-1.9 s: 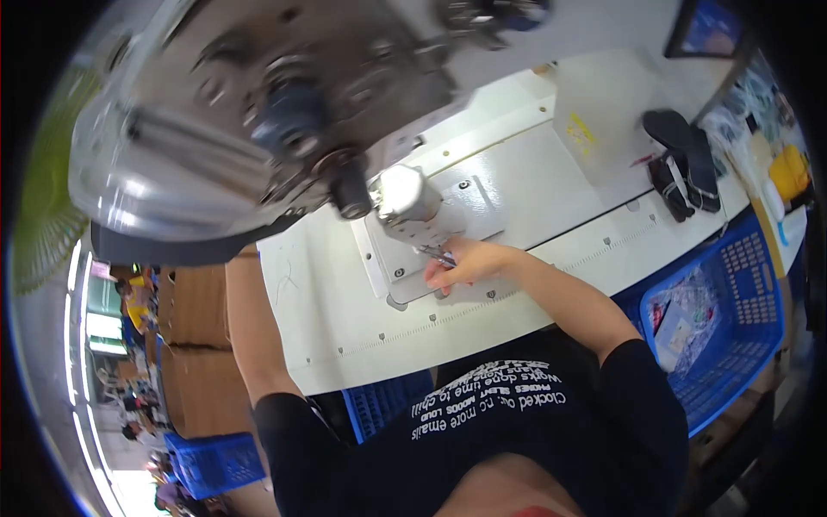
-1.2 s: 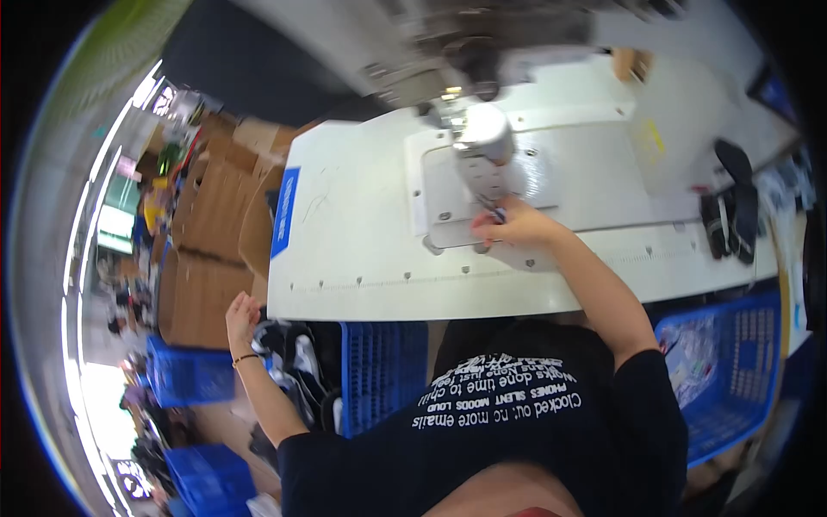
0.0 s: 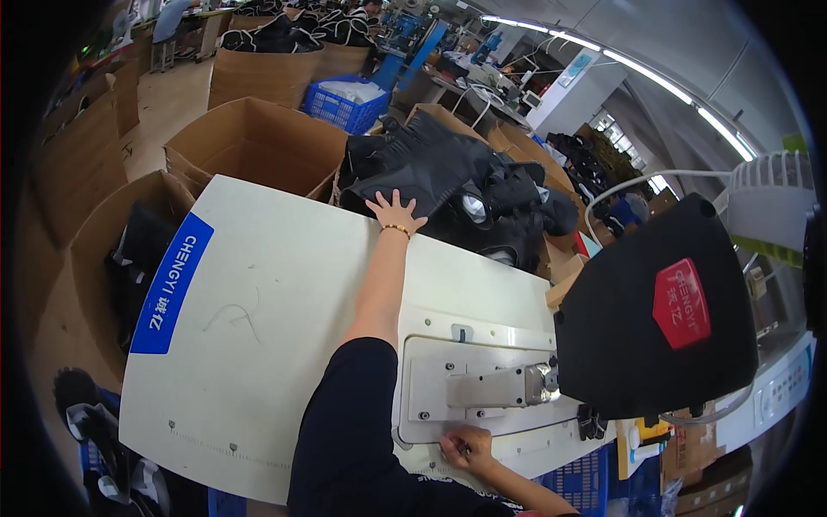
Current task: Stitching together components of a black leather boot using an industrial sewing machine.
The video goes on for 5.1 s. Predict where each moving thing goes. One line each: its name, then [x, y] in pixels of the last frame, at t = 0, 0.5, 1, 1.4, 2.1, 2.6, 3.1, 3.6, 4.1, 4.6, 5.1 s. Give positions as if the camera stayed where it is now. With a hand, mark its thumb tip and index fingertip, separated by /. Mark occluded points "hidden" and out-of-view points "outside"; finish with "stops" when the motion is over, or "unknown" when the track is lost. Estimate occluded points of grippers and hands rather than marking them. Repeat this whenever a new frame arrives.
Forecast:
metal thread snips: [464, 448] [462, 447] [463, 444] [464, 424] [468, 413] [469, 413] [466, 413] [470, 410] [459, 432] [452, 448] hidden
black leather boot upper: [424, 174] [414, 173] [420, 177] [421, 194] stops
black leather boot upper with strap: hidden hidden hidden hidden hidden hidden hidden hidden [115, 423] [228, 403] [271, 435]
left hand: [426, 220]/[415, 197] [415, 222]/[396, 201] [416, 238]/[406, 222] [274, 258]/[257, 217] unknown
right hand: [445, 438]/[452, 439] [442, 438]/[448, 439] [446, 434]/[451, 436] [447, 416]/[452, 418] [447, 410]/[451, 413] [446, 412]/[453, 412] [448, 408]/[455, 409] [452, 404]/[457, 405] [440, 428]/[446, 429] [433, 447]/[438, 445] [312, 447]/[299, 435]

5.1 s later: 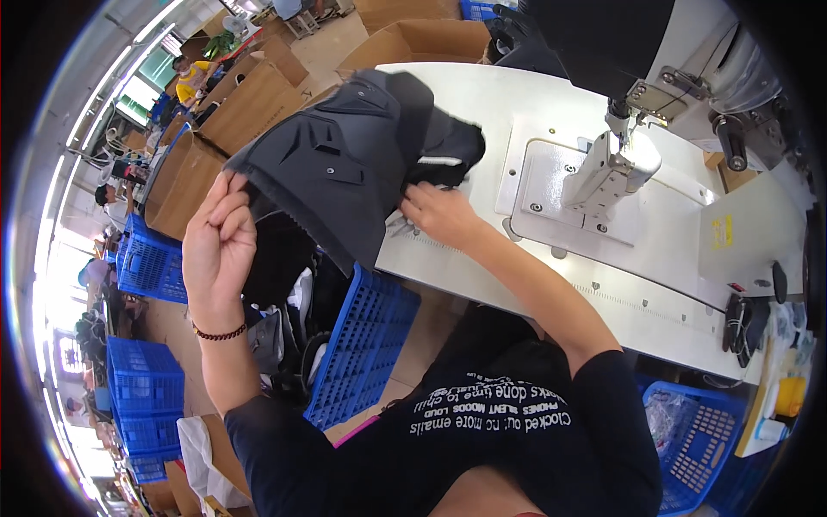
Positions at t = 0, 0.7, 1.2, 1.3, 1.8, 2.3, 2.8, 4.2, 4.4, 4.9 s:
metal thread snips: hidden hidden hidden hidden [546, 197] [629, 239] [589, 224] [631, 209] [626, 208] [629, 202]
black leather boot upper with strap: [355, 153] [387, 272] [402, 255] [403, 254] [472, 234] [563, 236] [554, 243] [572, 199] stops
left hand: [213, 173]/[228, 166] [419, 208]/[449, 172] [405, 162]/[413, 154] [402, 160]/[410, 145] [442, 200]/[470, 133] [510, 147]/[510, 86] [527, 177]/[513, 154] [533, 170]/[514, 124] [526, 165]/[508, 120] [528, 164]/[481, 84]
right hand: [417, 217]/[405, 200] [414, 308]/[421, 303] [440, 290]/[445, 288] [443, 288]/[447, 284] [501, 207]/[502, 219] [595, 234]/[595, 239] [578, 233]/[589, 241] [610, 189]/[613, 198] [608, 189]/[612, 198] [608, 182]/[613, 185]

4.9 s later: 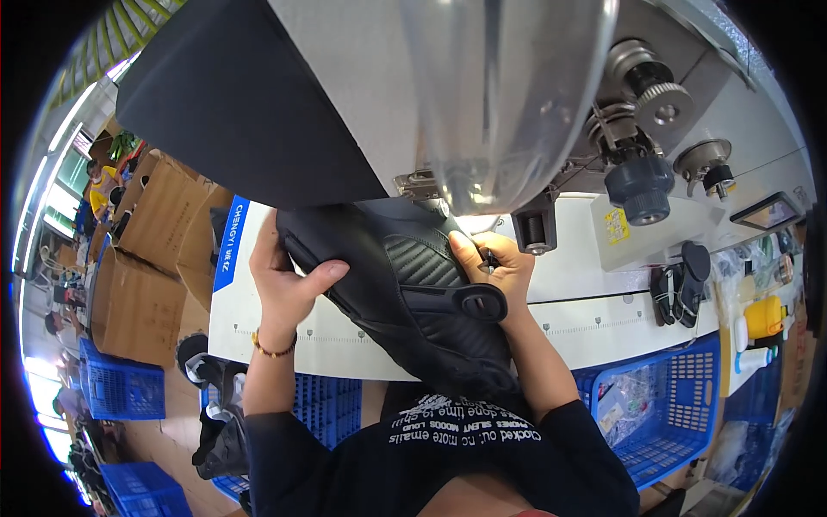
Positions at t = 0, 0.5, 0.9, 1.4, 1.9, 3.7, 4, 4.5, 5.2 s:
metal thread snips: [485, 256] [487, 268] [486, 267] [471, 267] [468, 261] [472, 262] [480, 265] [468, 267] [491, 282]
black leather boot upper with strap: [411, 282] [423, 291] [425, 288] [416, 290] [407, 290] [390, 282] [393, 284] [384, 264] [393, 265]
left hand: [352, 277]/[296, 208] [422, 357]/[392, 319] [414, 360]/[385, 322] [372, 320]/[355, 282] [345, 284]/[347, 246] [353, 178]/[365, 171] [298, 212]/[315, 204] [397, 260]/[406, 243] [418, 288]/[415, 251]
right hand: [455, 246]/[464, 244] [458, 261]/[477, 275] [458, 258]/[468, 269] [447, 252]/[451, 259] [447, 242]/[449, 261] [446, 240]/[449, 252] [451, 254]/[453, 260] [434, 255]/[436, 260] [453, 280]/[448, 287]

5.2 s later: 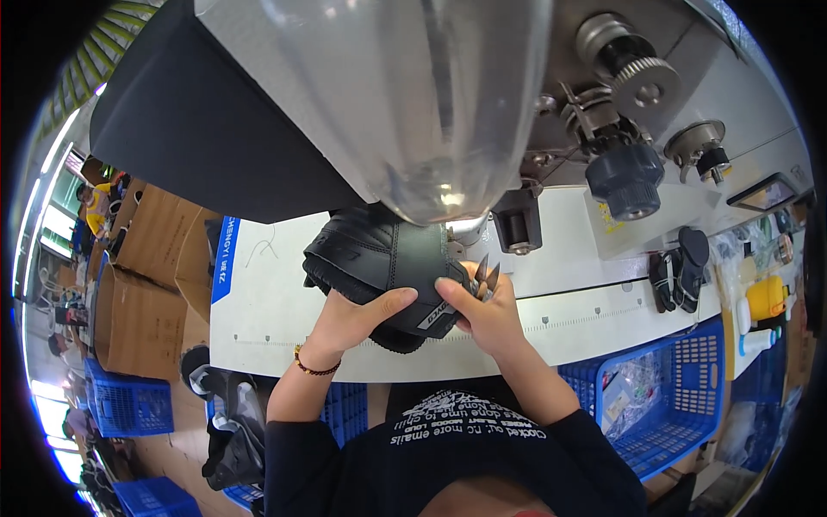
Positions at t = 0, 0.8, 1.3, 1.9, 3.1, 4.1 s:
metal thread snips: [485, 280] [495, 267] [486, 255] [466, 270] [491, 267] [492, 269]
black leather boot upper with strap: [384, 269] [387, 259] [391, 255] [396, 254] [385, 232] [384, 253]
left hand: [410, 291]/[406, 253] [420, 260]/[412, 241] [415, 236]/[406, 220] [405, 226]/[407, 201] [360, 176]/[371, 163] [393, 211]/[381, 194]
right hand: [445, 281]/[441, 288] [456, 262]/[452, 276] [450, 253]/[447, 261] [437, 260]/[433, 276] [469, 258]/[473, 273] [469, 260]/[474, 274]

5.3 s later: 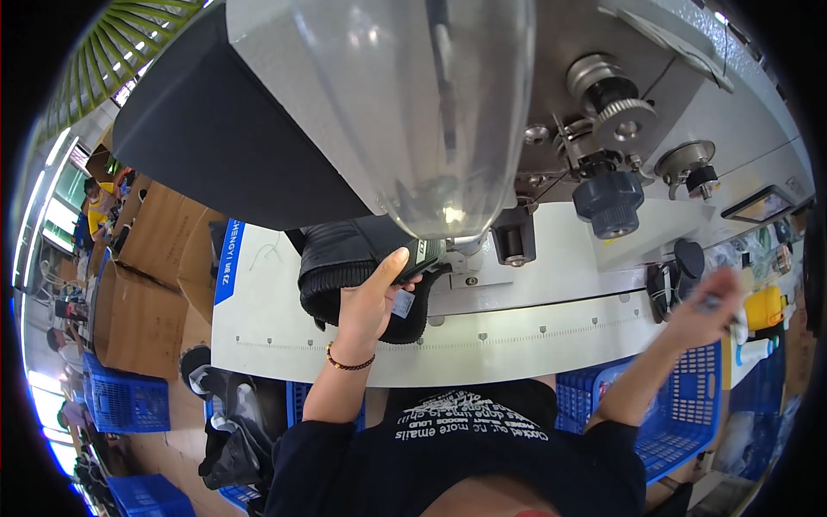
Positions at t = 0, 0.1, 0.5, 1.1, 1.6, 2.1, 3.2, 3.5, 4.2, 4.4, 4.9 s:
metal thread snips: [709, 302] hidden hidden hidden hidden [542, 272] [531, 275] [526, 299] [384, 377] [412, 366] [407, 399]
black leather boot upper with strap: [362, 265] [364, 264] [343, 282] [370, 265] [364, 263] [361, 258] [361, 254] [352, 270] [327, 290] [340, 293] [337, 303]
left hand: [402, 256]/[407, 249] [406, 259]/[405, 244] [377, 267]/[375, 252] [416, 251]/[413, 240] [416, 247]/[420, 250] [413, 231]/[424, 239] [405, 209]/[421, 222] [444, 321]/[449, 287] [257, 299]/[269, 289] [264, 330]/[279, 312] [318, 353]/[329, 331]
right hand: [726, 283]/[729, 272] [799, 254]/[794, 238] unknown

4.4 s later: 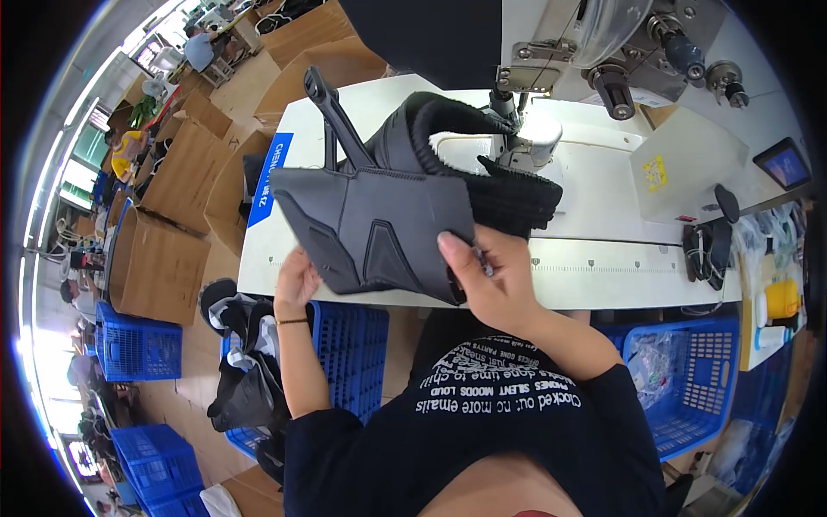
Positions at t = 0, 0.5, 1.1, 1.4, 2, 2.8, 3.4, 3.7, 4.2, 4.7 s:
metal thread snips: [483, 262] [483, 289] [489, 338] [482, 345] [528, 193] [523, 205] [525, 190] [528, 195] [564, 193] hidden
black leather boot upper with strap: [401, 200] [400, 205] [403, 230] [422, 237] [433, 221] [429, 207] [428, 204] [433, 195] [431, 204] [431, 206]
left hand: [306, 247]/[323, 231] [364, 269]/[378, 249] [325, 272]/[333, 260] [321, 245]/[314, 225] [422, 145]/[417, 118] [496, 166]/[498, 150] [498, 158]/[493, 165] [517, 145]/[514, 151] [503, 154]/[502, 163] [499, 153]/[501, 155]
right hand: [442, 247]/[459, 267] [434, 290]/[456, 281] [454, 333]/[461, 295] [464, 359]/[455, 332] [492, 205]/[495, 199] [483, 207]/[481, 203] [484, 193]/[482, 193] [503, 191]/[508, 192] [548, 172]/[551, 166] [537, 157]/[548, 145]

